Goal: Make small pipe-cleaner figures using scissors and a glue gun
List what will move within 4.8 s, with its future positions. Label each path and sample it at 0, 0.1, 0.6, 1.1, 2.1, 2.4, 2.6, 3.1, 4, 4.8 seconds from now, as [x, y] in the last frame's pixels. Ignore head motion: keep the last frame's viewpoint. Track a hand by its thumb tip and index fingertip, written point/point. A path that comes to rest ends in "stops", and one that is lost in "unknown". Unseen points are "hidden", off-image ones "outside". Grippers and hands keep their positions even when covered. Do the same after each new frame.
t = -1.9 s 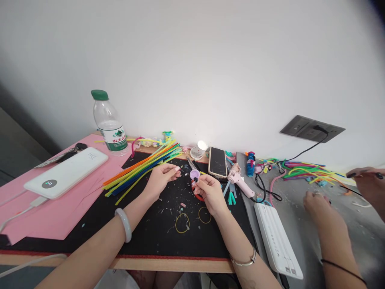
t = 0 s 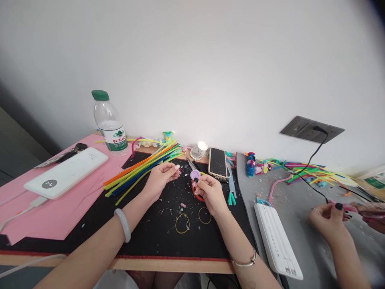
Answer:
left hand: [181, 166]/[178, 169] [182, 168]/[180, 169] [181, 166]/[176, 172] [179, 166]/[169, 174] [179, 167]/[176, 166] [178, 168]/[177, 168] [181, 171]/[177, 169] [186, 181]/[179, 172] [183, 171]/[179, 167] [180, 168]/[177, 165]

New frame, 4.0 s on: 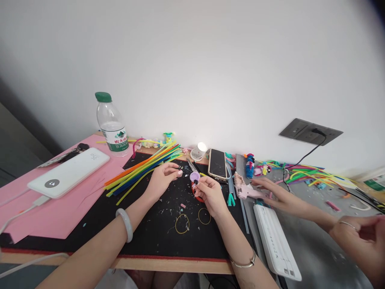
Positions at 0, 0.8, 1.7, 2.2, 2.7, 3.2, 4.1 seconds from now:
small purple pipe-cleaner figure: [195, 177] [195, 178] [189, 183] [188, 181] [186, 180] [188, 181] [190, 186]
left hand: [183, 172]/[179, 168] [180, 168]/[177, 166] [190, 184]/[194, 176] [189, 181]/[190, 175] [190, 178]/[187, 175] [191, 182]/[189, 177] [192, 184]/[189, 181]
right hand: [195, 182]/[198, 184] [196, 182]/[198, 184] [190, 188]/[192, 189] [190, 186]/[191, 187] [195, 183]/[195, 181] [197, 182]/[196, 180] [197, 179]/[198, 183]

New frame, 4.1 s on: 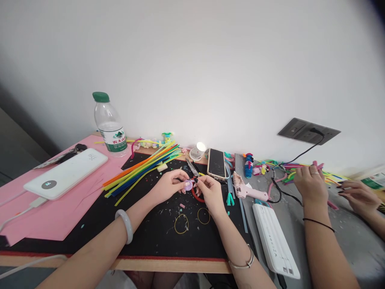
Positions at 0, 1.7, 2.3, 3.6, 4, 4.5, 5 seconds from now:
small purple pipe-cleaner figure: [189, 185] [183, 173] [183, 174] [181, 172] [183, 174] [182, 173] [180, 170]
pink glue gun: [246, 189] [241, 186] [246, 169] [208, 176] stops
left hand: [191, 184]/[188, 181] [184, 173]/[181, 170] [183, 174]/[181, 170] [183, 171]/[178, 169] [184, 173]/[180, 170] [185, 173]/[180, 170] [182, 169]/[177, 168]
right hand: [196, 179]/[197, 183] [250, 194]/[246, 183] [236, 177]/[235, 178] [202, 181]/[199, 174] stops

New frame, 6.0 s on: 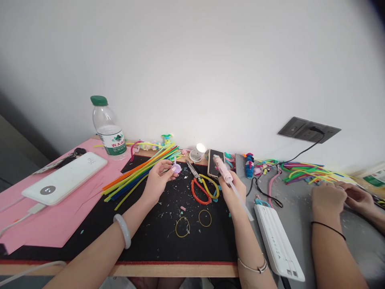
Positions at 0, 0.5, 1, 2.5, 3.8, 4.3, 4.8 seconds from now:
small purple pipe-cleaner figure: [176, 169] [177, 169] [182, 173] [193, 182] [193, 186] stops
pink glue gun: [223, 170] [239, 177] [244, 183] stops
left hand: [177, 168]/[172, 165] [178, 169]/[173, 165] [184, 173]/[179, 168] [187, 178]/[189, 179] [184, 182]/[188, 187] stops
right hand: [221, 177]/[221, 172] [244, 190]/[247, 177] [225, 178]/[222, 174] [195, 183]/[194, 184] [196, 186]/[194, 188] stops

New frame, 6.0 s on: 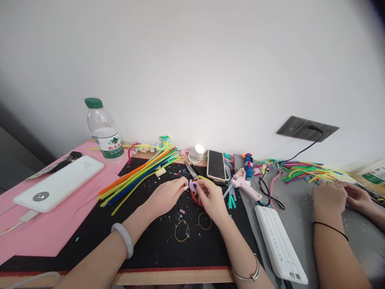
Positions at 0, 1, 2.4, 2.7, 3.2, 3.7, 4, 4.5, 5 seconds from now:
small purple pipe-cleaner figure: [193, 185] [191, 190] [191, 189] [191, 190] [190, 190] [189, 191] stops
left hand: [185, 186]/[187, 190] [187, 188]/[188, 194] [186, 190]/[185, 194] [185, 191]/[184, 196] [185, 191]/[183, 196] stops
right hand: [197, 186]/[193, 187] [197, 188]/[191, 192] [195, 190]/[191, 192] [195, 190]/[190, 192] [194, 190]/[188, 192] stops

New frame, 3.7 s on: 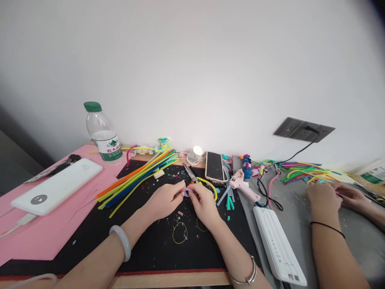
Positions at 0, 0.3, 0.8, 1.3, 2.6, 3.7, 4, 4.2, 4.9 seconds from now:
left hand: [182, 193]/[179, 198] [181, 193]/[179, 198] [181, 194]/[179, 198] [180, 194]/[179, 198] [180, 197]/[180, 199] [186, 186]/[187, 182] [186, 186]/[185, 182] stops
right hand: [191, 192]/[186, 193] [191, 192]/[185, 193] [191, 192]/[185, 194] [190, 193]/[185, 195] [190, 194]/[185, 198] [190, 187]/[191, 187] stops

